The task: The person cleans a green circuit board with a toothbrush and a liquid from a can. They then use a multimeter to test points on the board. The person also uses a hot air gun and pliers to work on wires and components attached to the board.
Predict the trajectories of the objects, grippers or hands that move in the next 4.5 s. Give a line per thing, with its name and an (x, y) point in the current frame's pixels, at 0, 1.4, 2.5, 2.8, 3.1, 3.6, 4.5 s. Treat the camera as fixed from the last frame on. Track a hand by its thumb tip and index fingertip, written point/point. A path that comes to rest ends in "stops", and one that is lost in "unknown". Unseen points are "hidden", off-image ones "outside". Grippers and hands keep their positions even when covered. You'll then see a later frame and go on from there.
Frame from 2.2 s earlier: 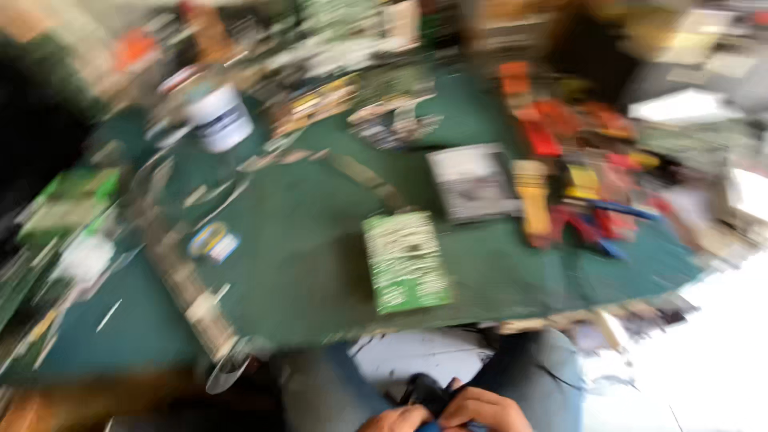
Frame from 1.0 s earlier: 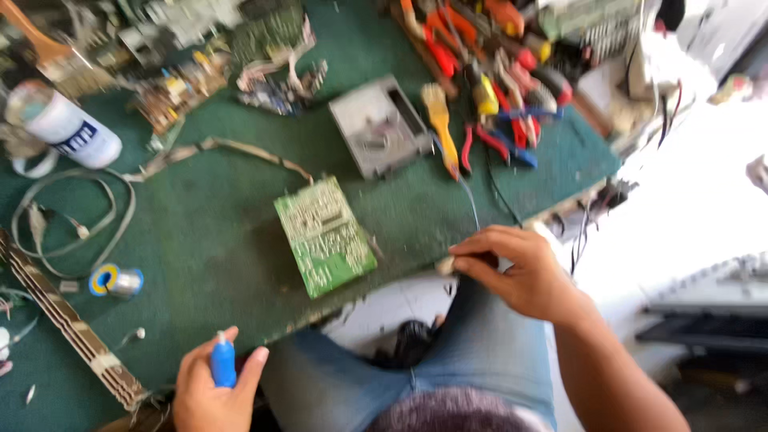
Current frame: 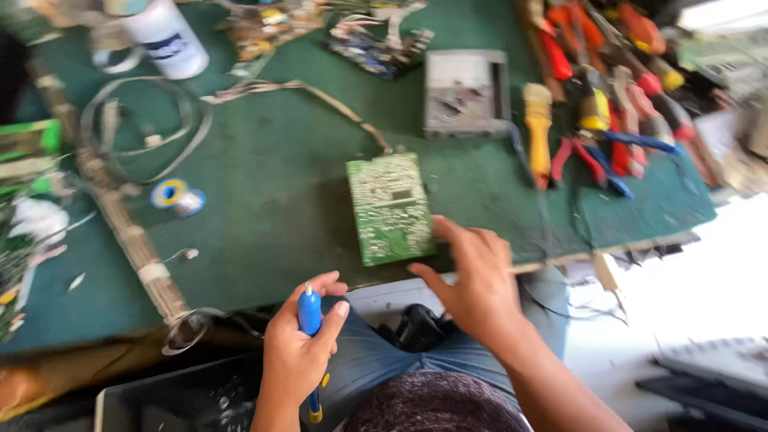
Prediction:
blue desoldering pump with yellow cap: (311, 348) (328, 355) (359, 358) (356, 358) (341, 365) (340, 362) (345, 369)
left hand: (339, 310)/(336, 285) (392, 349)/(394, 326) (426, 361)/(429, 335) (427, 363)/(433, 334) (426, 364)/(429, 335) (427, 365)/(430, 335) (439, 377)/(447, 340)
right hand: (413, 275)/(437, 228) (482, 309)/(487, 303) (464, 345)/(457, 337) (463, 348)/(457, 341) (460, 352)/(456, 342) (457, 355)/(452, 343) (473, 362)/(466, 357)

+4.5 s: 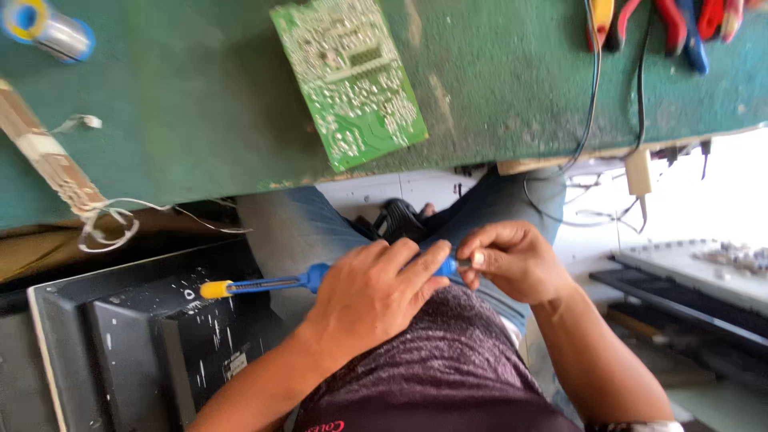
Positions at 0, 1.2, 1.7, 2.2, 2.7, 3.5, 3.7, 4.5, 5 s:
blue desoldering pump with yellow cap: (330, 276) outside outside stops
green circuit board with ribbon cable: (349, 82) (349, 82) (360, 66) (372, 32) (380, 90) (383, 97) (378, 101) (376, 99) (377, 88)
left hand: (442, 286)/(456, 245) (186, 80)/(231, 42) (283, 24)/outside (262, 101)/outside (346, 204)/(240, 44) (368, 215)/(264, 80) (367, 216)/(263, 81) (369, 215)/(263, 78) (355, 211)/(251, 49)
right hand: (473, 265)/(465, 260) (472, 252)/(468, 237) (430, 138)/(438, 112) (481, 98)/(468, 86) (492, 127)/(485, 138) (481, 121)/(481, 137) (477, 121)/(477, 137) (479, 118)/(479, 138) (482, 125)/(490, 137)

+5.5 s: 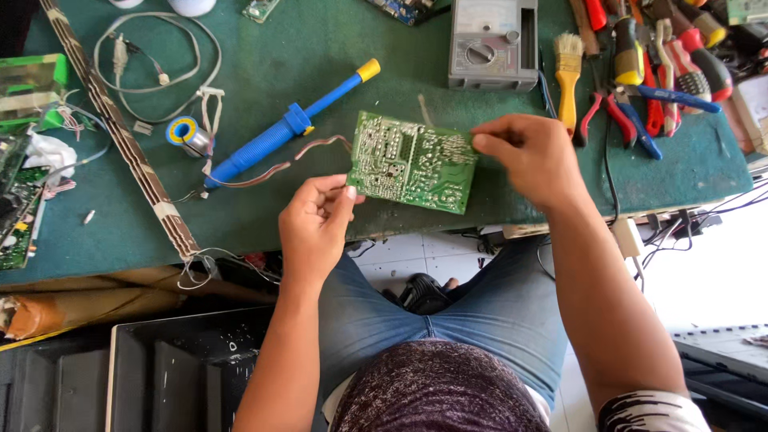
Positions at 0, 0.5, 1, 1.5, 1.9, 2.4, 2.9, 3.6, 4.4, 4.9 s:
green circuit board with ribbon cable: (412, 163) (414, 171) (409, 172) (409, 172) (409, 172) (409, 172) (409, 172) (404, 168) (406, 157) (403, 149)
red multimeter probe: hidden hidden hidden hidden hidden (424, 275) (355, 189) (379, 184) (352, 131) (351, 168)
black multimeter probe: hidden hidden hidden hidden hidden (461, 309) (526, 173) (497, 167) (504, 187) (460, 188)
left hand: (349, 196)/(347, 184) (367, 211)/(345, 195) (457, 316)/(453, 265) (350, 313)/(353, 303) (476, 342)/(501, 338) (441, 291)/(441, 271) (375, 193)/(373, 177) (398, 183)/(400, 170) (366, 136)/(370, 124) (370, 171)/(373, 162)
right hand: (483, 143)/(478, 135) (576, 268)/(564, 270) (491, 288)/(475, 305) (586, 267)/(564, 271) (471, 302)/(456, 254) (463, 264)/(455, 241) (500, 176)/(503, 172) (476, 171)/(476, 167) (483, 183)/(471, 175) (438, 204)/(446, 180)

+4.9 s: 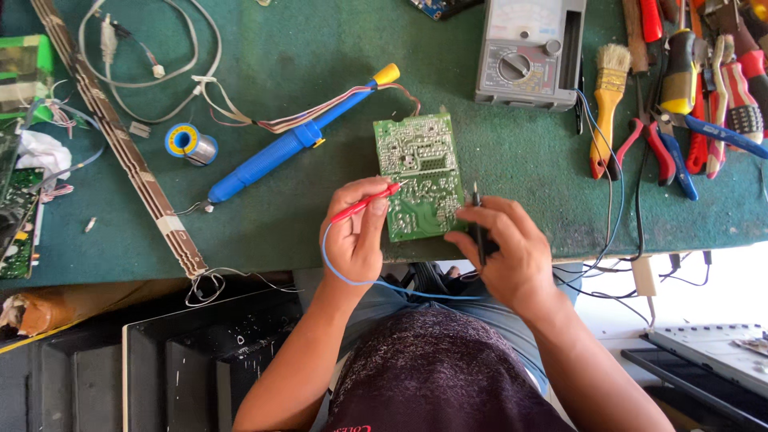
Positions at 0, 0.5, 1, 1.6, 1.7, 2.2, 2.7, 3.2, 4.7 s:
red multimeter probe: (364, 203) (375, 218) (384, 213) (379, 214) (378, 214) (377, 214) (380, 213) stops
black multimeter probe: (479, 226) (479, 211) (474, 222) (469, 225) stops
left hand: (384, 208)/(387, 197) (402, 214)/(398, 208) stops
right hand: (453, 239)/(464, 217) (460, 208)/(456, 199) (455, 220)/(451, 211) (449, 222)/(445, 213) (447, 223)/(443, 213) (442, 223)/(438, 212) (437, 222)/(435, 217) (437, 223)/(433, 218) (447, 224)/(442, 219)

